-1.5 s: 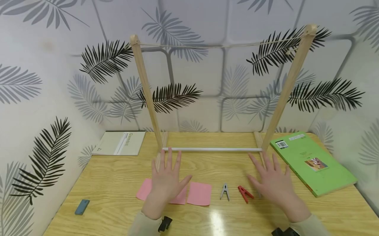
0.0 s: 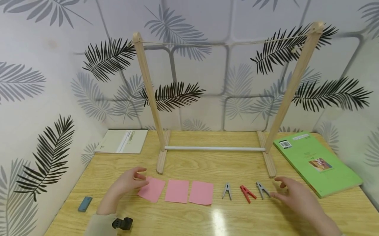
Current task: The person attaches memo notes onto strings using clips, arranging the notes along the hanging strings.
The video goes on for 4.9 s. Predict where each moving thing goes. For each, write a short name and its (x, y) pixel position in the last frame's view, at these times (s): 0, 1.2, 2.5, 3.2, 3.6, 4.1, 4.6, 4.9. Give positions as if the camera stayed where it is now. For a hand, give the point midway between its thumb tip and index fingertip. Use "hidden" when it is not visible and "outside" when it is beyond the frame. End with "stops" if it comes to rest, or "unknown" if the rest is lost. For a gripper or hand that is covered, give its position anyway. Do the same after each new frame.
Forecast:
pink memo note: (152, 189) (151, 189) (152, 188) (150, 187) (152, 180) (155, 174) (157, 169) (159, 166)
gray clothespin: (262, 190) (262, 190) (261, 189) (263, 187) (261, 179) (261, 174) (252, 164) (246, 159)
left hand: (152, 171) (151, 178) (152, 178) (149, 175) (150, 171) (152, 165) (155, 159) (156, 157)
right hand: (266, 182) (262, 188) (263, 189) (265, 183) (263, 177) (262, 170) (255, 159) (249, 154)

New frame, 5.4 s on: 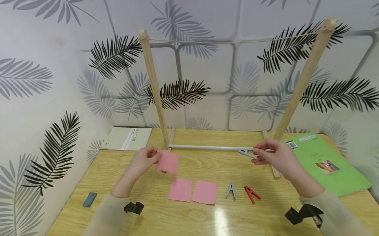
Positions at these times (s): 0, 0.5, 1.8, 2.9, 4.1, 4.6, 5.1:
pink memo note: (168, 162) (170, 156) (172, 136) (173, 108) (176, 90) (175, 84) (179, 80)
gray clothespin: (247, 153) (247, 148) (239, 127) (231, 87) (202, 43) (194, 29) (187, 27)
left hand: (164, 152) (167, 147) (168, 128) (166, 104) (167, 87) (167, 81) (170, 78)
right hand: (250, 147) (249, 143) (241, 124) (231, 86) (203, 44) (194, 30) (186, 27)

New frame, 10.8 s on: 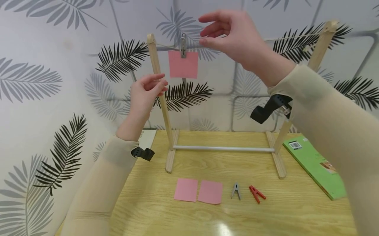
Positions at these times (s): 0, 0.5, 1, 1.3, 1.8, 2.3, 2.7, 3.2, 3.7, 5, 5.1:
left hand: (168, 81) (172, 93) (181, 109) (184, 120) (187, 137) (190, 147) (190, 156) (189, 166) (188, 169) (186, 176) (186, 176)
right hand: (200, 39) (218, 71) (235, 101) (244, 117) (251, 137) (252, 149) (251, 159) (252, 170) (253, 177) (252, 189) (252, 190)

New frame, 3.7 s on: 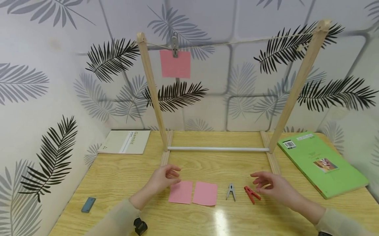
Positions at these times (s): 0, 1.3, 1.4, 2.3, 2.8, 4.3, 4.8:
pink memo note: (181, 192) (181, 192) (181, 191) (183, 191) (182, 190) (181, 176) (181, 174)
red clothespin: (251, 193) (251, 193) (251, 193) (252, 194) (251, 193) (257, 178) (257, 172)
left hand: (182, 170) (180, 177) (180, 177) (179, 178) (178, 177) (175, 164) (177, 160)
right hand: (248, 177) (247, 189) (247, 190) (247, 191) (245, 191) (256, 175) (255, 169)

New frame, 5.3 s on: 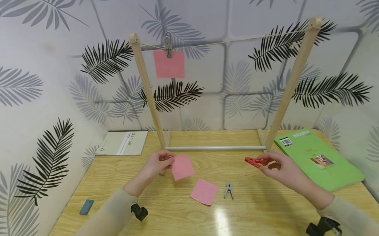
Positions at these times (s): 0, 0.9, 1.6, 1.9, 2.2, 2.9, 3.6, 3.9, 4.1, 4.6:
pink memo note: (182, 168) (191, 157) (194, 150) (196, 148) (198, 142) (193, 134) (197, 118) (199, 114) (200, 113) (204, 106)
red clothespin: (255, 163) (256, 155) (255, 146) (256, 139) (258, 131) (265, 121) (258, 100) (259, 97) (260, 94) (257, 81)
left hand: (177, 155) (185, 146) (188, 140) (191, 138) (191, 133) (188, 124) (189, 112) (191, 109) (191, 107) (195, 101)
right hand: (253, 160) (255, 153) (254, 144) (255, 137) (258, 130) (265, 120) (258, 100) (257, 96) (257, 93) (255, 82)

